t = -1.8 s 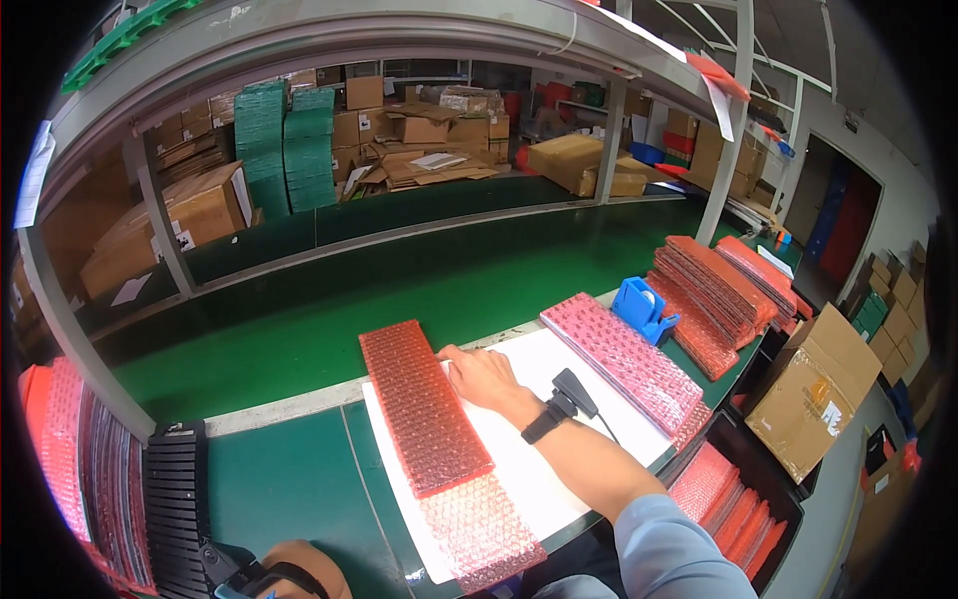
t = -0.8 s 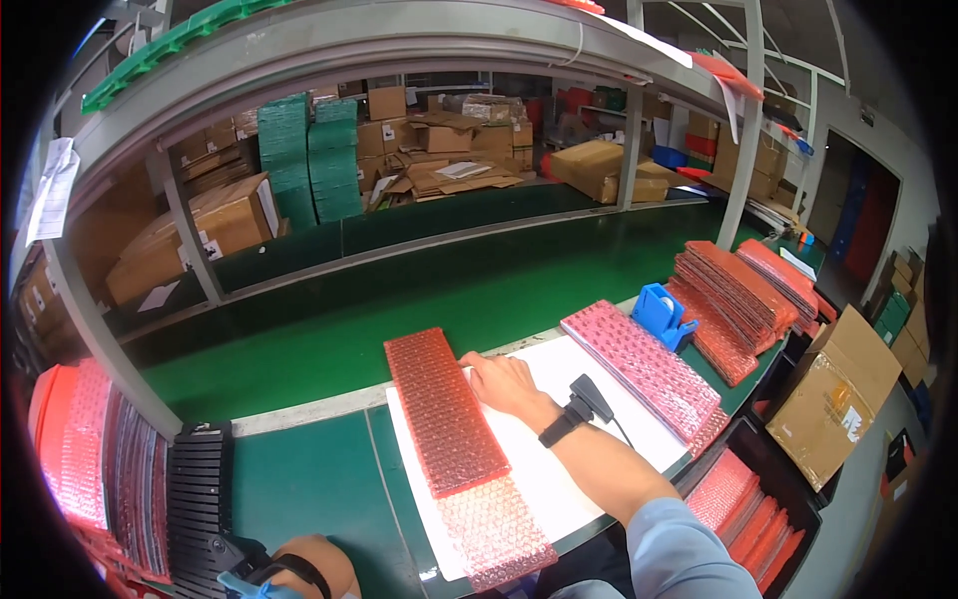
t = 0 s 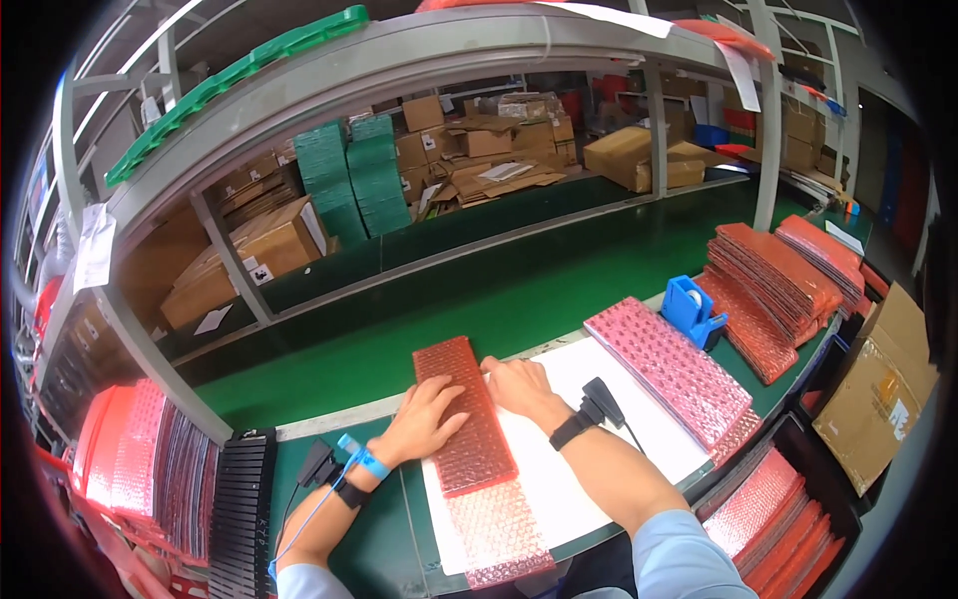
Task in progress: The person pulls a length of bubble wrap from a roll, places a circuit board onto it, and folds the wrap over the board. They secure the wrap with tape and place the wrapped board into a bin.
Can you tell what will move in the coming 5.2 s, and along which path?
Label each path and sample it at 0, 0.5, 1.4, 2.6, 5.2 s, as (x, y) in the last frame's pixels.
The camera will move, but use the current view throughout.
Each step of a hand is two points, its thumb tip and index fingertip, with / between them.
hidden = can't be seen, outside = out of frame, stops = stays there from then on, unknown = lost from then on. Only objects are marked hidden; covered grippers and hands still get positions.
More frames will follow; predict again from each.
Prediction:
left hand: (463, 418)/(463, 390) (464, 430)/(471, 409) (475, 436)/(485, 418) stops

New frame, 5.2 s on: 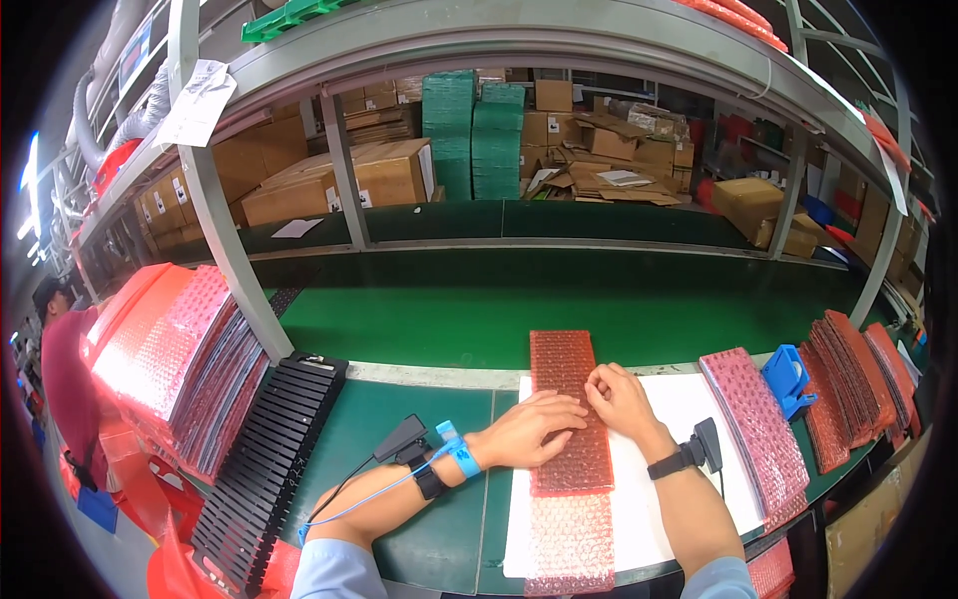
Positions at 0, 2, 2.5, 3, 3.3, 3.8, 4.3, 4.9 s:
black circuit board: (281, 301) (281, 301) (281, 301) (281, 301) (281, 301) (379, 302) (410, 283) (646, 405)

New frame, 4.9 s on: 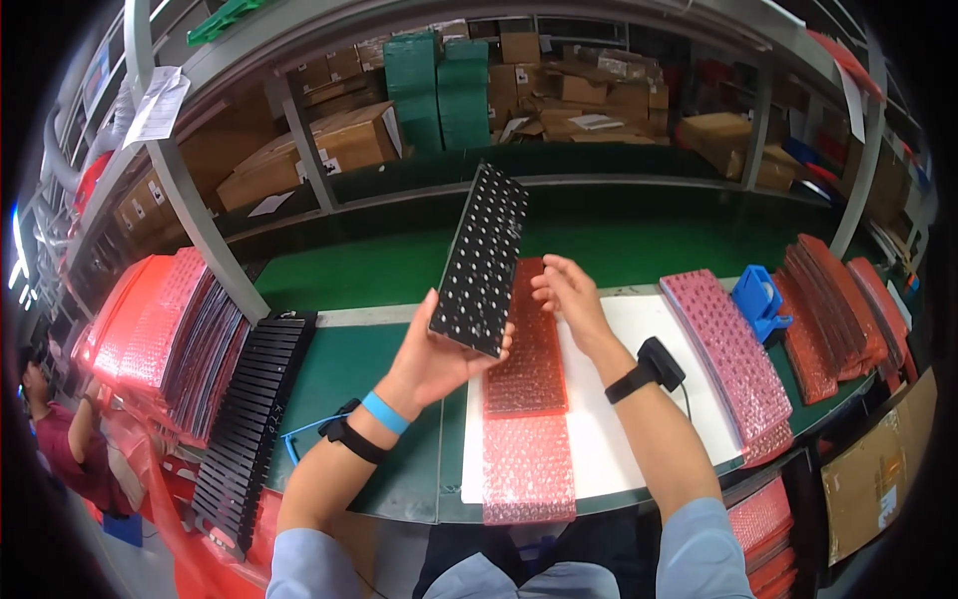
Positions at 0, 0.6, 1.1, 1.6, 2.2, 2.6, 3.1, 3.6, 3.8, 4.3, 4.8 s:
red bubble wrap bundle: (525, 347) (525, 347) (525, 347) (525, 347) (525, 347) (496, 337) (522, 274) (511, 365) (515, 375) stops
black circuit board: (481, 259) (492, 280) (454, 329) (464, 337) (360, 323) (460, 313) (442, 270) hidden hidden hidden hidden
black circuit board: hidden (238, 275) (238, 275) (238, 275) (238, 275) (238, 275) (238, 275) (238, 275) (238, 275) (238, 275) (357, 248)
long pink bubble wrap strip: (527, 467) (527, 467) (527, 467) (527, 467) (527, 467) (527, 467) (531, 477) (521, 456) (529, 484) (522, 496) (522, 496)
left hand: (427, 284)/(490, 295) (460, 293)/(477, 288) (510, 341)/(495, 316) (512, 351)/(495, 323) (546, 426)/(562, 384) (523, 432)/(560, 409) (530, 435)/(558, 415) (548, 519)/(579, 504) (551, 549)/(586, 540) (417, 271)/(411, 253) (369, 285)/(332, 266)
right hand: (547, 272)/(543, 261) (556, 280)/(556, 263) (562, 310)/(561, 297) (560, 332)/(562, 319) (556, 267)/(570, 249) (523, 277)/(530, 260) (536, 203)/(536, 170) (537, 409)/(525, 396) (538, 452)/(515, 423) (564, 327)/(561, 301) (573, 332)/(571, 309)

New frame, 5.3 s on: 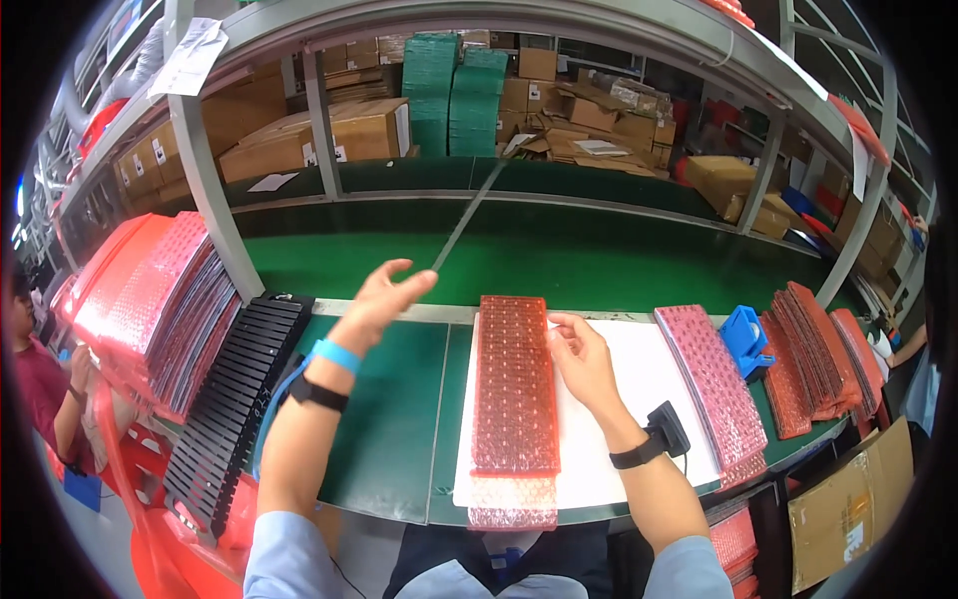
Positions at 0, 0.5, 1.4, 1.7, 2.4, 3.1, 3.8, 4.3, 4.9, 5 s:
red bubble wrap bundle: (515, 385) (515, 385) (515, 385) (515, 385) (531, 344) (536, 371) (535, 373) (537, 335) stops
black circuit board: (472, 210) (496, 370) (483, 401) (474, 393) (491, 348) hidden hidden hidden hidden hidden
knife with tan handle: (663, 467) (663, 467) (663, 467) (663, 467) (663, 467) (663, 467) (663, 467) (663, 467) (551, 469) (517, 471)
long pink bubble wrap strip: (513, 503) (513, 503) (513, 503) (513, 503) (507, 497) (531, 488) (519, 493) (529, 470) (528, 470) (523, 480)
left hand: (426, 277)/(408, 271) (477, 366)/(443, 326) (493, 395)/(482, 360) (523, 461)/(540, 412) (510, 462)/(540, 441) (515, 530)/(548, 502) (533, 456)/(562, 425) (534, 413)/(556, 382) (508, 533)/(558, 522) (506, 533)/(557, 525)
right hand: (542, 336)/(548, 315) (552, 336)/(555, 328) (541, 382)/(551, 363) (543, 306)/(557, 277) (532, 268)/(540, 246) (542, 440)/(529, 409) (517, 554)/(509, 514) (564, 503)/(572, 468) (566, 472)/(552, 457) (540, 472)/(521, 460)

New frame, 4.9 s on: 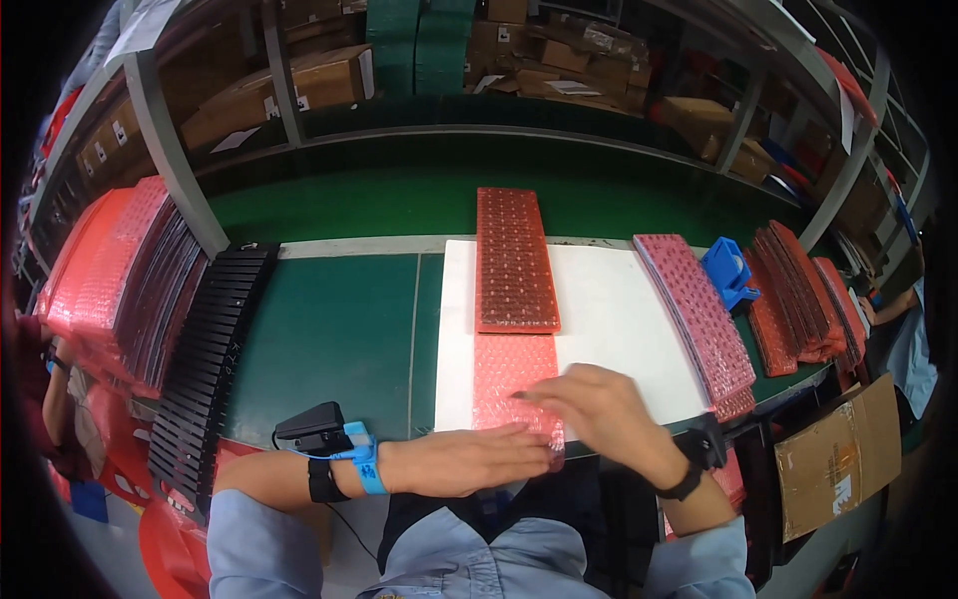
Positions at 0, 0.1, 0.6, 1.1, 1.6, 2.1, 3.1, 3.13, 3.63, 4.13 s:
knife with tan handle: (542, 398) (505, 401) (639, 387) (654, 394) stops
long pink bubble wrap strip: (516, 404) (511, 415) (523, 416) (516, 436) (502, 495) (497, 491) (497, 491) (497, 491) (497, 491) hidden
piece of clear tape: hidden hidden hidden hidden hidden hidden hidden hidden (745, 291) (711, 273)
left hand: (499, 474)/(551, 460) (497, 474)/(550, 463) (512, 475)/(557, 461) (511, 474)/(540, 459) (490, 546)/(505, 538) (509, 298)/(491, 283) (502, 292)/(483, 297) stops
right hand: (557, 404)/(541, 387) (529, 405)/(508, 392) (642, 395)/(631, 386) (561, 400)/(547, 380) (562, 396)/(546, 386) (550, 293)/(546, 298) (747, 263)/(739, 274) (748, 262)/(739, 273) (750, 292)/(744, 295) (705, 293)/(709, 300)

